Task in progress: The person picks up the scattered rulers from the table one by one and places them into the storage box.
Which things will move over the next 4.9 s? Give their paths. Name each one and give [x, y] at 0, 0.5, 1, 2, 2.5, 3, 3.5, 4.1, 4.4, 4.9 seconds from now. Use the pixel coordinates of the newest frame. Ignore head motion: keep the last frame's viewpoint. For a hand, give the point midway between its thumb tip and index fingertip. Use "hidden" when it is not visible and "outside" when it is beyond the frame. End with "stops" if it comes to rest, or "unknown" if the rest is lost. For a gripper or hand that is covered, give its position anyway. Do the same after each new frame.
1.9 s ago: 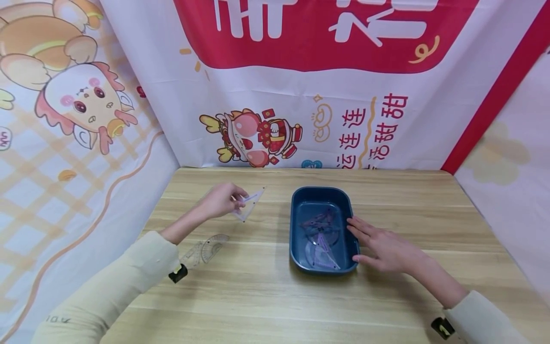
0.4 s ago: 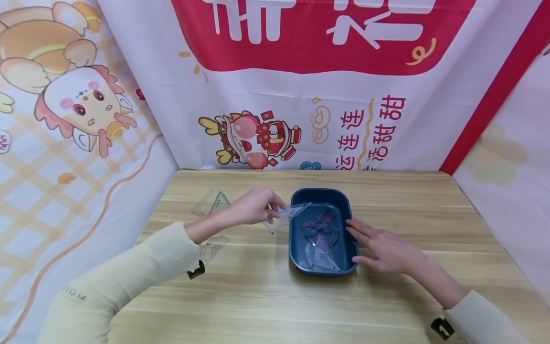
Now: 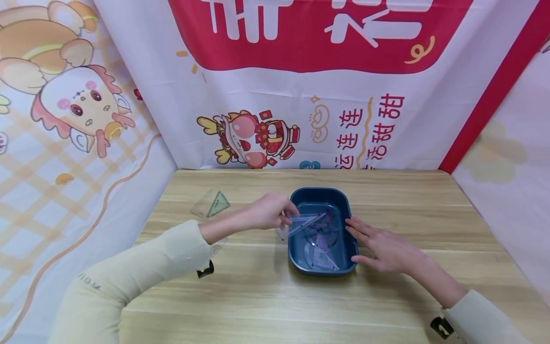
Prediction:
clear purple-tinted triangle ruler: [297, 226] [309, 241] [316, 253] [315, 257] stops
green triangle ruler: [219, 204] [219, 204] [219, 204] [219, 204] [219, 204] [219, 204] [221, 203] [223, 202] [224, 201] [228, 196]
left hand: [290, 220] [304, 231] [313, 241] [319, 245] [308, 234] [281, 217] [242, 199] [222, 201] [222, 206] [221, 198]

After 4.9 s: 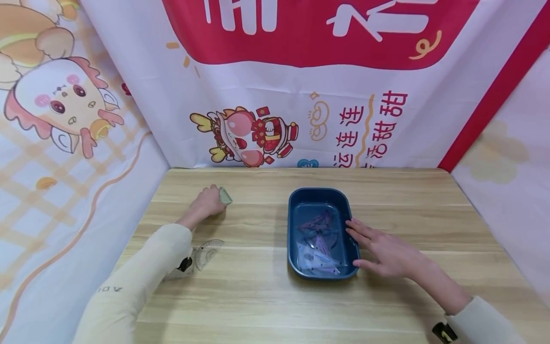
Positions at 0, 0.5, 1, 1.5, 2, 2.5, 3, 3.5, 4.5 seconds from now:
green triangle ruler: [224, 197] [229, 195] [233, 191] [233, 190] [235, 188] [247, 194] [264, 199] [288, 206] [322, 229]
left hand: [216, 199] [226, 198] [225, 199] [225, 200] [227, 198] [238, 203] [254, 210] [278, 221] [312, 236]

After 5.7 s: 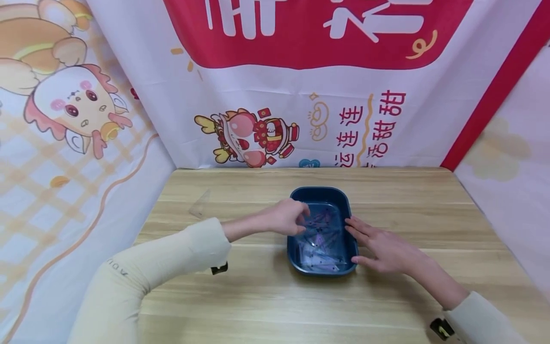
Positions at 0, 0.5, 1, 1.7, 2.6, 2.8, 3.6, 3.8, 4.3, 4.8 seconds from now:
clear protractor: [206, 251] [206, 251] [206, 251] [212, 245] [215, 246] [215, 246] [222, 247] [225, 245] [234, 238] [246, 231]
left hand: [303, 223] [270, 219] [238, 225] [209, 243] [210, 251] [210, 249] [225, 243] [228, 237] [233, 236] [243, 231]

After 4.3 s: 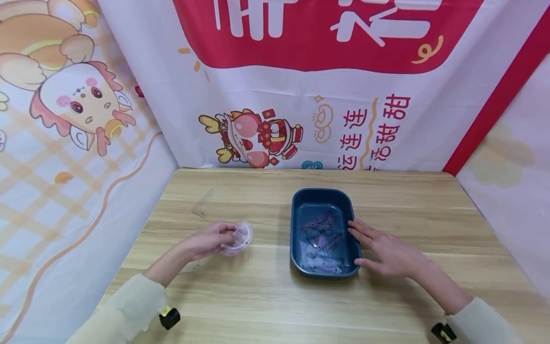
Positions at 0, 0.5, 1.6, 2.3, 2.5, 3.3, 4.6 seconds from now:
clear protractor: [239, 238] [251, 231] [291, 230] [313, 231] [318, 234] [326, 229] [319, 232]
left hand: [236, 237] [246, 231] [285, 228] [310, 233] [314, 233] [320, 229] [262, 217]

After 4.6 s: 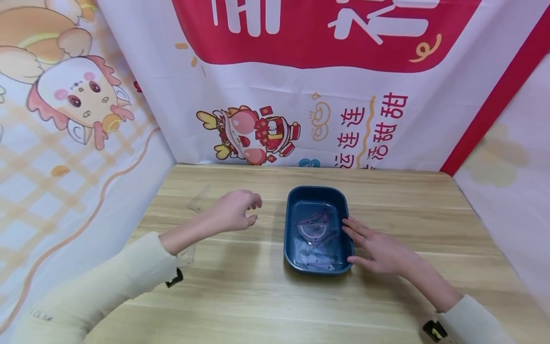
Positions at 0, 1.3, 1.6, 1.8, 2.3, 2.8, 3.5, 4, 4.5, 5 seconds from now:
wide clear triangle ruler: [187, 256] [189, 250] [189, 249] [189, 249] [188, 250] [188, 257] [198, 245] [220, 241] [253, 233] [278, 228]
left hand: [256, 213] [186, 256] [186, 256] [187, 255] [185, 256] [183, 256] [197, 244] [223, 236] [251, 230] [274, 224]

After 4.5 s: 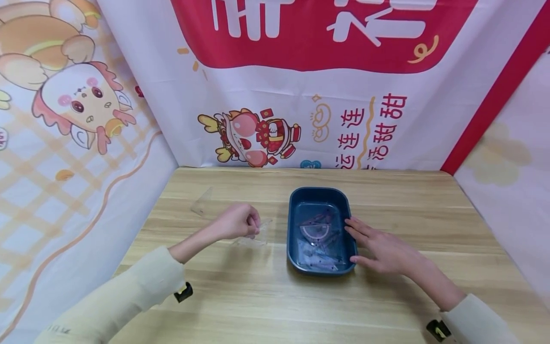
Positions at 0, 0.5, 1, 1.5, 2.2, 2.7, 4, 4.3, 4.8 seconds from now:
wide clear triangle ruler: [256, 234] [280, 229] [300, 228] [312, 219] [318, 219] [317, 225] stops
left hand: [253, 232] [276, 225] [296, 223] [307, 210] [315, 207] [307, 203] [199, 196] [196, 203] [198, 208]

